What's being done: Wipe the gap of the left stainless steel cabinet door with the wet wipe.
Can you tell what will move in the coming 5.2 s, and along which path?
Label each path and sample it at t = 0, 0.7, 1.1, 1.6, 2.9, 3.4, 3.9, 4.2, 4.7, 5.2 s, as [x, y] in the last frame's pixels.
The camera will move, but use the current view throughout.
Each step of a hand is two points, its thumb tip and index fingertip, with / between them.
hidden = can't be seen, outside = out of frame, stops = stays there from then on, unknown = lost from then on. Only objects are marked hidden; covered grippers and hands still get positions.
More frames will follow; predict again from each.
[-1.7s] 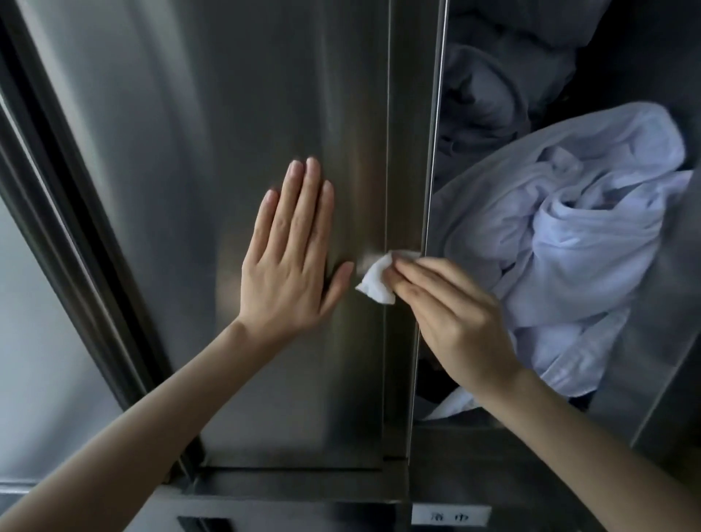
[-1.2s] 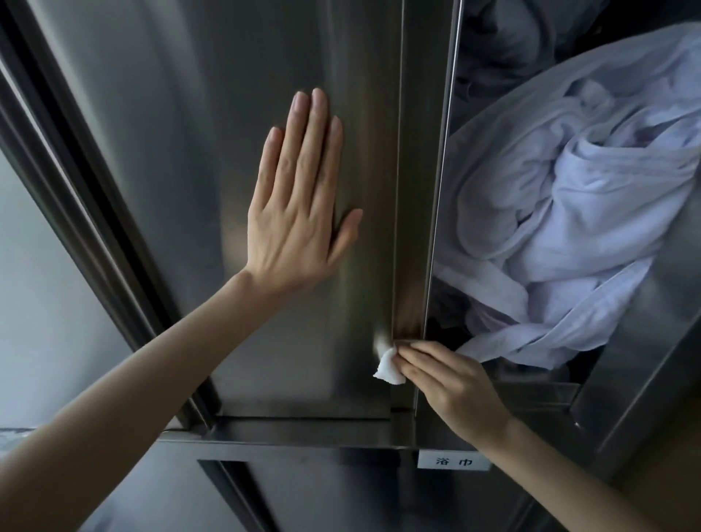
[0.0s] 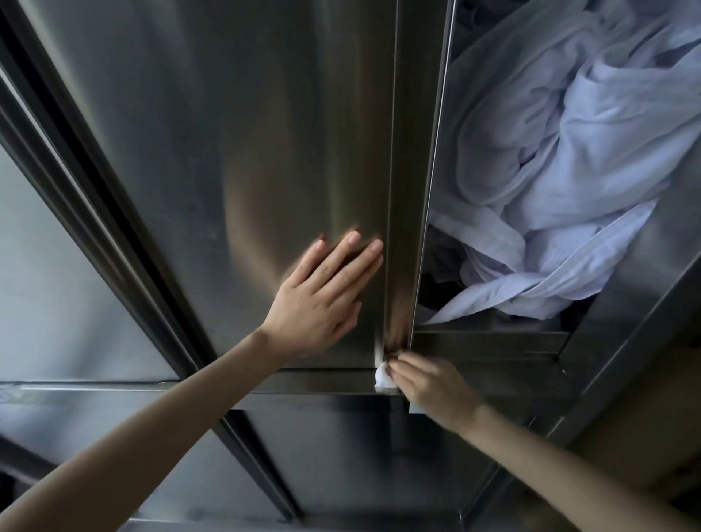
white wet wipe: [384, 377] [468, 362] [510, 388] [555, 379] [370, 439] outside [153, 464] [199, 435] [214, 417] [213, 411]
stainless steel sliding door: [257, 165] [276, 169] [302, 160] [360, 166] [311, 312] stops
left hand: [355, 290]/[376, 248] [375, 308]/[395, 248] [407, 312]/[439, 247] [445, 291]/[487, 235] outside/[289, 463] outside outside/[114, 473] [179, 470]/[186, 427] [214, 426]/[199, 407] [201, 424]/[194, 409]
right hand: [397, 363]/[393, 367] [492, 378]/[478, 355] [532, 402]/[517, 390] [585, 392]/[567, 376] [414, 438]/[392, 435] outside [186, 471]/[165, 471] [221, 437]/[210, 434] [214, 421]/[222, 416] [218, 413]/[217, 412]

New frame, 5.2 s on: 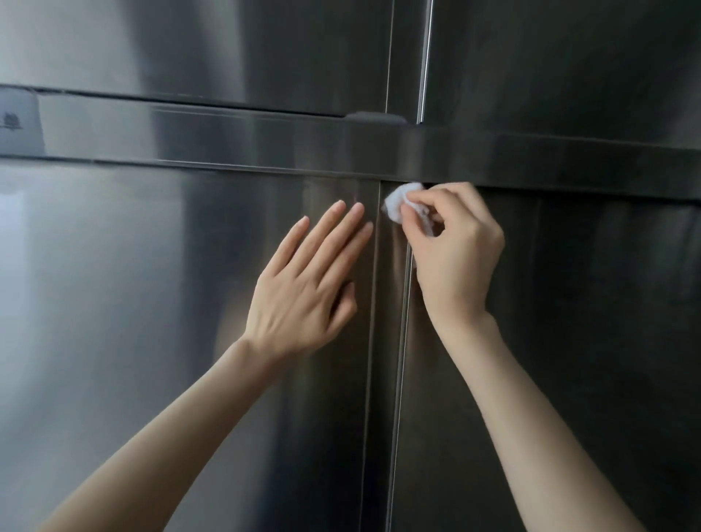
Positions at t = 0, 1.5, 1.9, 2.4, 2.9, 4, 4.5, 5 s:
white wet wipe: [404, 203] [432, 274] [405, 207] [407, 203] [404, 243] [398, 331] [392, 395] [386, 463]
left hand: [345, 273]/[361, 214] [343, 330]/[345, 263] [344, 332]/[347, 265] [344, 332]/[346, 265] [344, 335]/[347, 267] [344, 404]/[350, 346] [341, 399]/[347, 345] [329, 517]/[341, 480]
right hand: [413, 206]/[412, 204] [447, 273]/[450, 263] [415, 214]/[418, 201] [417, 207]/[421, 197] [410, 255]/[418, 248] [403, 337]/[411, 341] [401, 402]/[405, 407] [397, 467]/[398, 471]

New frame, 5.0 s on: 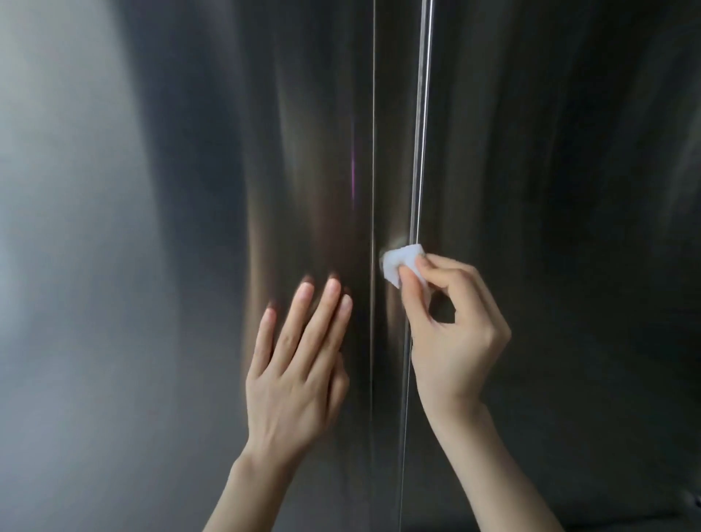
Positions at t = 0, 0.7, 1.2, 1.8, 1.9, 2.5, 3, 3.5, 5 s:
white wet wipe: [402, 263] [393, 373] [388, 448] [389, 449] [388, 439] [388, 470] [386, 526] outside [393, 393]
left hand: [330, 342]/[343, 284] [335, 366]/[330, 307] [339, 412]/[339, 352] [333, 418]/[337, 355] [337, 418]/[338, 355] [345, 477]/[347, 425] [351, 474]/[346, 425] [350, 474]/[348, 425] [344, 455]/[354, 380]
right hand: [417, 266]/[419, 270] [405, 371]/[406, 365] [398, 440]/[400, 442] [401, 440]/[399, 447] [404, 432]/[403, 441] [400, 469]/[401, 475] [394, 518]/[398, 531] outside [393, 394]/[396, 398]

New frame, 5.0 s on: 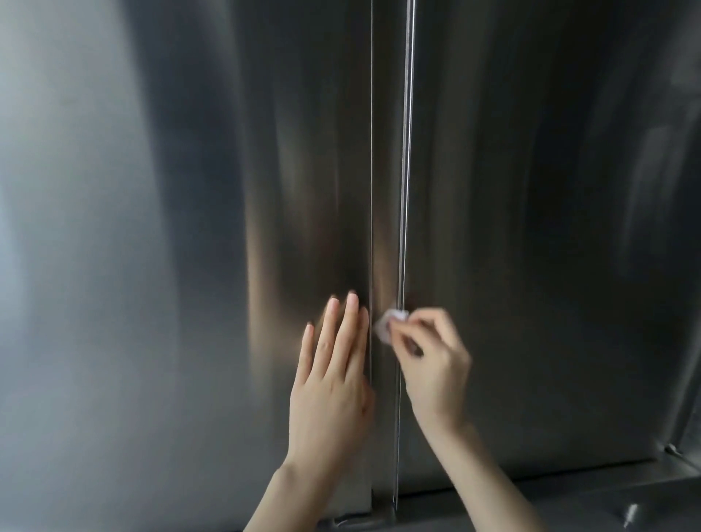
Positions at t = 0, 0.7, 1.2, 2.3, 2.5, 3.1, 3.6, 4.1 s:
white wet wipe: [390, 325] [559, 323] outside outside outside outside outside outside
stainless steel sliding door: [548, 236] [548, 236] [548, 236] [548, 236] [548, 236] [548, 236] [529, 171] [436, 168]
left hand: [348, 380]/[356, 314] [493, 368]/[476, 299] outside/[647, 322] [688, 236]/[673, 190] [665, 238]/[663, 196] [644, 243]/[666, 200] [618, 244]/[638, 203] [560, 247]/[573, 199]
right hand: [390, 326]/[393, 327] [575, 323]/[573, 319] outside outside outside outside outside outside

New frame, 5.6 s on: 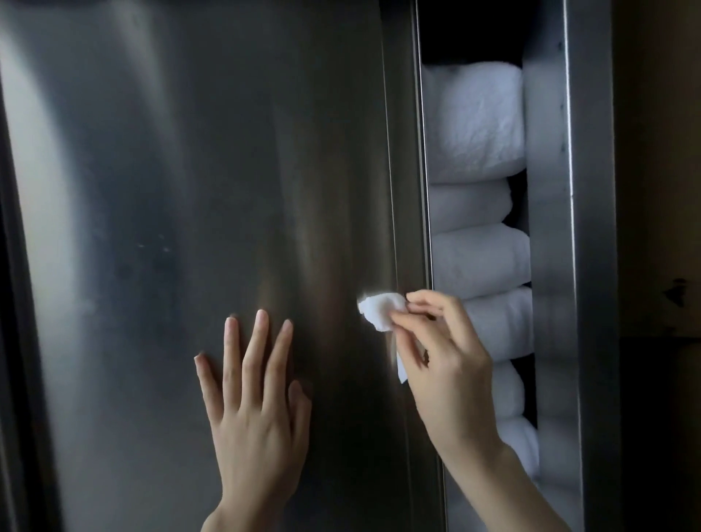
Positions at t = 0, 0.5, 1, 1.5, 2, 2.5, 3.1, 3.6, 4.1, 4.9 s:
white wet wipe: [383, 310] [411, 271] [418, 190] [410, 110] [404, 11] outside [409, 144] [419, 301] [422, 373] [421, 456]
left hand: [288, 377]/[279, 322] [306, 377]/[283, 320] [314, 372]/[291, 314] [330, 204]/[318, 146] [327, 183]/[316, 120] [341, 141]/[329, 76] [360, 239]/[343, 176] [350, 334]/[341, 281] [350, 409]/[342, 357] [363, 453]/[354, 397]
right hand: [407, 320]/[403, 308] [415, 308]/[414, 271] [373, 234]/[393, 188] [378, 151]/[384, 113] [378, 49]/[382, 17] [378, 17]/outside [401, 187]/[392, 146] [411, 351]/[405, 308] [420, 428]/[411, 386] [433, 511]/[413, 458]

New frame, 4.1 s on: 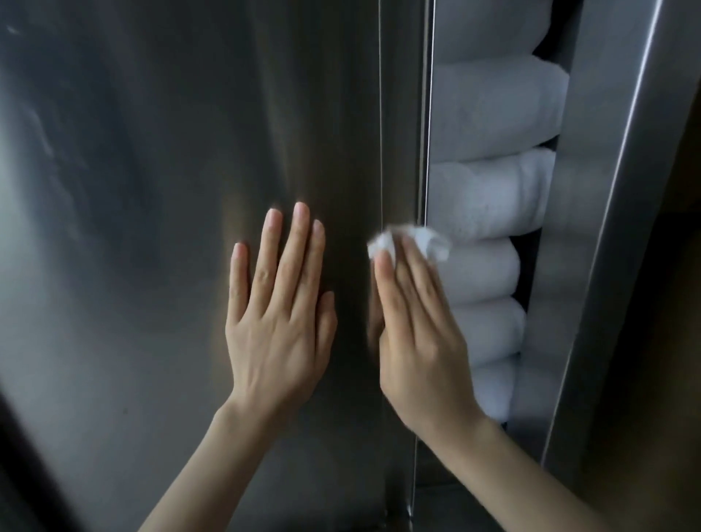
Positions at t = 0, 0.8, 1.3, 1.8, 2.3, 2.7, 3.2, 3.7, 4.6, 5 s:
white wet wipe: [407, 241] [399, 331] [403, 385] [404, 437] [403, 507] [404, 415] [407, 345] [407, 345] [410, 107] outside
left hand: [319, 281]/[306, 215] [334, 328]/[322, 267] [335, 405]/[333, 351] [331, 419]/[333, 365] [329, 491]/[350, 436] [328, 491]/[350, 434] [343, 395]/[345, 338] [339, 401]/[347, 340] [330, 271]/[319, 195] [304, 106]/[284, 6]
right hand: [400, 302]/[393, 256] [407, 382]/[389, 333] [412, 439]/[389, 387] [416, 477]/[389, 441] outside/[390, 512] [413, 470]/[390, 420] [412, 394]/[390, 351] [401, 402]/[384, 351] [387, 170]/[385, 115] [373, 49]/outside

